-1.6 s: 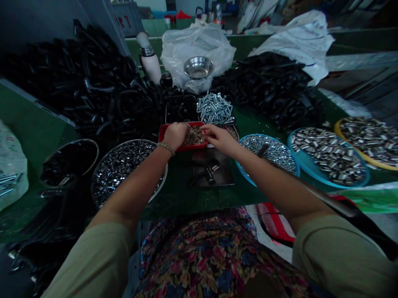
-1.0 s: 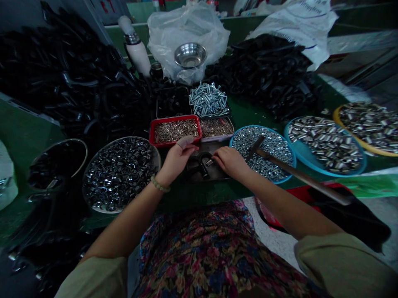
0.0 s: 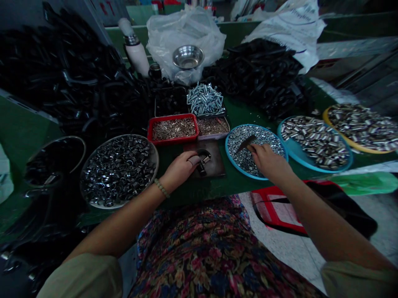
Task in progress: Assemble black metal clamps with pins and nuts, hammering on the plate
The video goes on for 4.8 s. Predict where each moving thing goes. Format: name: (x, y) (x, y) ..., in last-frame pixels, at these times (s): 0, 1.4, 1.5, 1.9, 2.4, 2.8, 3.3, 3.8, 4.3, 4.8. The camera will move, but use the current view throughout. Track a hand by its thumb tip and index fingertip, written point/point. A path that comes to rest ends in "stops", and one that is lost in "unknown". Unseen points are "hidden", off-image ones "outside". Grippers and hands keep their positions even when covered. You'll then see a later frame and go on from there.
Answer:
left hand: (197, 164)/(200, 160) (194, 157)/(191, 159) (200, 141)/(197, 142) (208, 120)/(209, 123) (198, 125)/(200, 124) (192, 151)/(191, 148) (194, 153)/(195, 152) (196, 156)/(199, 156) (197, 160)/(201, 156) (198, 161)/(201, 158)
right hand: (251, 153)/(250, 146) (211, 126)/(212, 126) (209, 125)/(210, 125) (215, 124)/(212, 123) (204, 147)/(204, 148) (203, 147)/(203, 148) (204, 146)/(203, 147) (205, 149)/(203, 149) (244, 145)/(245, 139) (266, 159)/(267, 153)

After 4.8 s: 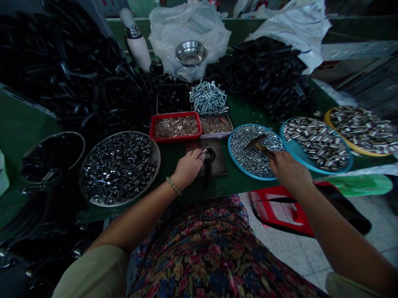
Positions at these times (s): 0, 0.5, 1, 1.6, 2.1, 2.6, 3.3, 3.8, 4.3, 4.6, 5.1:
wooden-handled hammer: (279, 162) (229, 159) (229, 163) (245, 165) (253, 168) (248, 169) (233, 176) (256, 172) (277, 168) stops
left hand: (201, 161)/(204, 158) (200, 167)/(204, 160) (201, 168)/(203, 161) (212, 120)/(212, 123) (215, 119)/(215, 120) (207, 157)/(207, 156) (195, 177)/(199, 166) (201, 177)/(195, 163) (78, 140)/(81, 140) (79, 146)/(77, 153) (166, 143)/(168, 134)
right hand: (270, 160)/(271, 155) (226, 157)/(220, 143) (227, 160)/(221, 146) (240, 162)/(237, 145) (246, 162)/(243, 151) (242, 164)/(238, 153) (227, 172)/(222, 154) unknown

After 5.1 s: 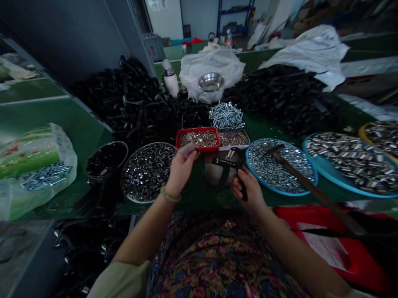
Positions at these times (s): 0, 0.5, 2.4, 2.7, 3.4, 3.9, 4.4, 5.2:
black two-handled clamp: (230, 168) (235, 168) (86, 204) hidden hidden hidden hidden hidden
stack of black clamps: (93, 194) (93, 194) (68, 213) (67, 212) (79, 255) hidden hidden hidden
left hand: (191, 150)/(192, 144) (216, 166)/(217, 159) (63, 203)/(80, 206) (56, 209)/(80, 204) unknown
right hand: (237, 170)/(238, 172) (244, 171)/(244, 174) (72, 203)/(75, 207) (61, 210)/(72, 205) (89, 259)/(85, 243) (169, 223)/(164, 220) (232, 125)/(230, 126) (231, 123)/(230, 122)

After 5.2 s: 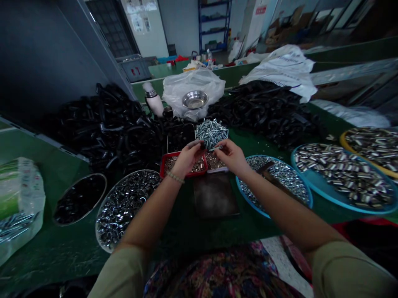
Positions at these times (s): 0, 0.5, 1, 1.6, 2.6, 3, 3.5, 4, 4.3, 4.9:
silver bolt: (215, 149) (212, 180) (206, 212) (210, 217) (266, 208) (250, 217) (242, 218) (237, 223) (238, 198) (225, 202)
small black sleeve: (202, 146) (205, 194) (208, 215) hidden (272, 217) (265, 219) (253, 224) (241, 221) (247, 206) (234, 209)
curved black clamp lever: hidden hidden hidden hidden hidden hidden hidden hidden (105, 137) (80, 133)
left hand: (200, 145)/(202, 142) (208, 198)/(207, 187) (204, 219)/(202, 205) (178, 194)/(177, 191) (263, 193)/(260, 191) (253, 212)/(251, 205) (227, 217)/(235, 222) (230, 231)/(246, 212) (125, 145)/(121, 144) (75, 131)/(81, 128)
right hand: (215, 149)/(214, 148) (214, 193)/(211, 183) (207, 217)/(208, 208) (218, 232)/(209, 228) (276, 221)/(269, 211) (262, 231)/(251, 222) (252, 232)/(246, 214) (241, 218)/(237, 209) (247, 207)/(245, 199) (236, 212)/(233, 205)

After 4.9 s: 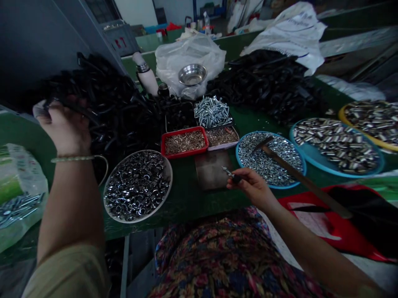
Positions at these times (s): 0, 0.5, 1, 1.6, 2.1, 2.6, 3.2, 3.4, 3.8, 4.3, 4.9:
wooden-handled hammer: (298, 175) (298, 175) (298, 175) (298, 175) (298, 175) (298, 175) (298, 175) (298, 175) (298, 175) (293, 172) (261, 179)
silver bolt: (228, 172) (229, 188) (226, 190) (229, 190) hidden hidden hidden hidden hidden hidden hidden
curved black clamp lever: (70, 106) (195, 188) (205, 185) (217, 187) (223, 192) (213, 186) (214, 174) stops
left hand: (63, 104)/(69, 100) (213, 198)/(222, 176) (203, 168)/(217, 169) (230, 185)/(221, 175) (235, 201)/(225, 181) (222, 196)/(209, 167) (216, 181)/(220, 171) (216, 182)/(216, 167) (217, 181)/(214, 166) stops
right hand: (239, 180)/(235, 175) (242, 202)/(228, 197) (242, 204)/(226, 200) (237, 197)/(228, 190) (239, 199)/(235, 188) (222, 190)/(225, 186) (190, 138)/(189, 137) (200, 138)/(194, 138) (221, 163)/(219, 164) (251, 158)/(252, 149) (236, 172)/(228, 159)

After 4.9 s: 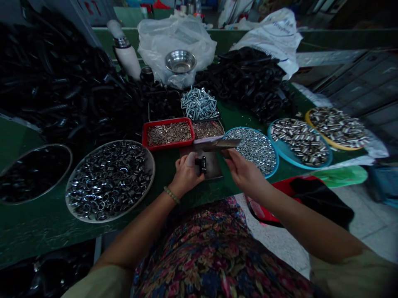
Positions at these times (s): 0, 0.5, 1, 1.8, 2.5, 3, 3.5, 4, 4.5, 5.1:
wooden-handled hammer: (243, 170) (269, 169) (263, 166) (279, 165) stops
curved black clamp lever: (201, 165) (203, 164) (204, 166) (205, 158) (197, 162) (203, 162) (191, 152) (205, 166) (203, 178) (204, 185)
silver metal barrel: hidden hidden hidden hidden (207, 153) (210, 156) (193, 147) (199, 148) (205, 157) (202, 164)
hooked black clamp handle: hidden hidden hidden hidden hidden hidden hidden (273, 118) (229, 175) (227, 181)
left hand: (202, 173)/(199, 156) (202, 171)/(202, 157) (206, 170)/(209, 158) (213, 157)/(201, 145) (207, 164)/(195, 147) (213, 163)/(209, 147) (197, 152)/(194, 149) (204, 151)/(204, 153) (209, 162)/(213, 157) (209, 168)/(207, 165)
right hand: (221, 163)/(213, 150) (249, 156)/(245, 145) (239, 155)/(237, 143) unknown

